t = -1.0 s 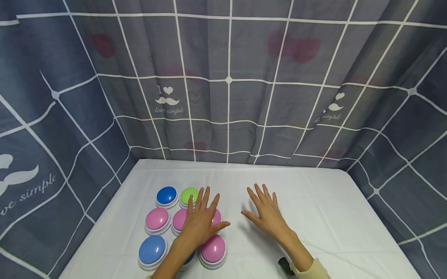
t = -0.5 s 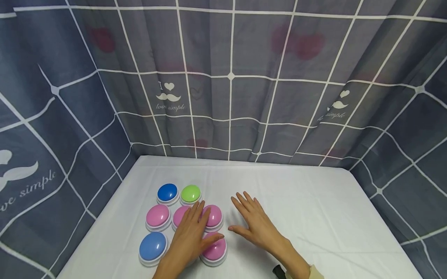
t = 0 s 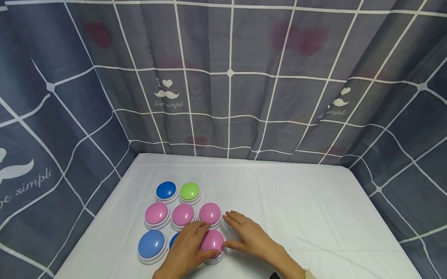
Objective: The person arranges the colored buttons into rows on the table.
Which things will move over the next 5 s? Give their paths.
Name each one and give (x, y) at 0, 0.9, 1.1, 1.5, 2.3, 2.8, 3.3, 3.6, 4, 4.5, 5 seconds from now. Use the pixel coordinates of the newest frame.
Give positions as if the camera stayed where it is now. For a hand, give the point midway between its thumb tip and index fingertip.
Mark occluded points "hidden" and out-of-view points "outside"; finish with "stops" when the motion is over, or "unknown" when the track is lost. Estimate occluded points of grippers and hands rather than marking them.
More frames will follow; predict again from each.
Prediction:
pink button with white base: (212, 245) (212, 245) (212, 245) (212, 244) (216, 244) (229, 238) (242, 225) (241, 216) (239, 205) (234, 194) (230, 192)
left hand: (213, 241) (210, 249) (206, 249) (205, 250) (209, 249) (223, 243) (235, 230) (234, 222) (232, 210) (228, 198) (224, 196)
right hand: (222, 233) (218, 249) (217, 248) (215, 248) (218, 249) (233, 243) (245, 230) (244, 221) (242, 208) (236, 197) (231, 195)

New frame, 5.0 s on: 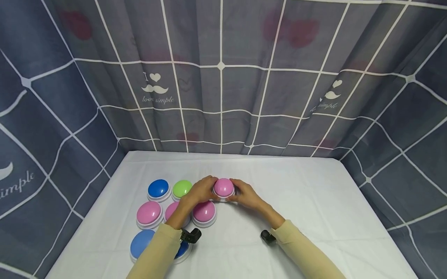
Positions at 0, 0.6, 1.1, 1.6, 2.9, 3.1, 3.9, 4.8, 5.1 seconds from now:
pink button with white base: (204, 212) (204, 212) (204, 212) (204, 212) (204, 211) (204, 211) (223, 211) (249, 195) (247, 192)
left hand: (217, 193) (216, 193) (214, 191) (207, 189) (199, 216) (199, 216) (220, 213) (245, 198) (244, 196)
right hand: (224, 192) (223, 191) (225, 191) (221, 189) (207, 215) (207, 214) (227, 213) (254, 197) (252, 193)

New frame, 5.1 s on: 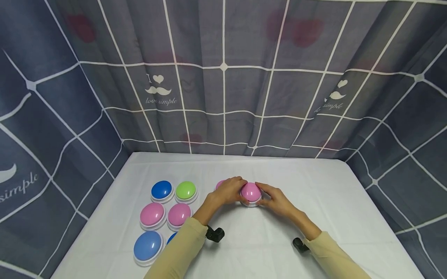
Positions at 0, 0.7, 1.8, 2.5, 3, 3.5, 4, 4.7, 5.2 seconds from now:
left hand: (247, 197) (245, 195) (245, 193) (221, 189) (182, 193) (178, 194) (181, 195) stops
right hand: (255, 195) (254, 193) (253, 193) (234, 184) (207, 191) (193, 191) (190, 194) stops

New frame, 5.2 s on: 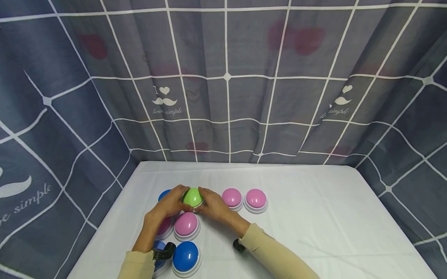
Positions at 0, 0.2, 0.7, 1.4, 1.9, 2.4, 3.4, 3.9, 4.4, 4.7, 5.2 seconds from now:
green button with white base: (193, 198) (194, 196) (210, 189) (241, 189) (253, 192) (270, 194) (285, 203) (282, 201) stops
left hand: (189, 201) (190, 198) (206, 192) (237, 192) (249, 194) (265, 197) (280, 206) (277, 205) (275, 203) stops
right hand: (194, 200) (196, 198) (212, 192) (244, 192) (258, 195) (275, 198) (290, 206) (287, 204) stops

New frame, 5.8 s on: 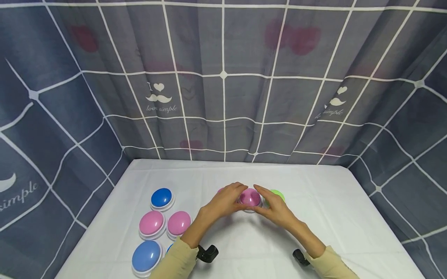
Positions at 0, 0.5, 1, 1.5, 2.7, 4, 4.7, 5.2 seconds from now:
pink button with white base: (179, 225) (179, 225) (179, 225) (179, 225) (188, 222) (256, 213) (282, 211) (296, 206)
left hand: (248, 200) (208, 210) (180, 220) (177, 228) (184, 225) (253, 215) (280, 212) (295, 208)
right hand: (252, 199) (219, 209) (199, 219) (189, 224) (190, 224) (261, 215) (289, 214) (303, 210)

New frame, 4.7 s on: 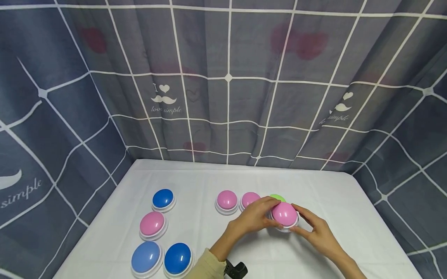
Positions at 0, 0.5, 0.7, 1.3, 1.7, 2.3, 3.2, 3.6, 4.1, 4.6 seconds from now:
pink button with white base: (284, 215) (299, 212) stops
left hand: (282, 217) (298, 213) (301, 213) (301, 215) (301, 216) (300, 216) (288, 205) (266, 206) (229, 222) (192, 249)
right hand: (291, 219) (306, 216) (308, 216) (309, 217) (308, 217) (308, 217) (291, 209) (266, 208) (232, 218) (206, 240)

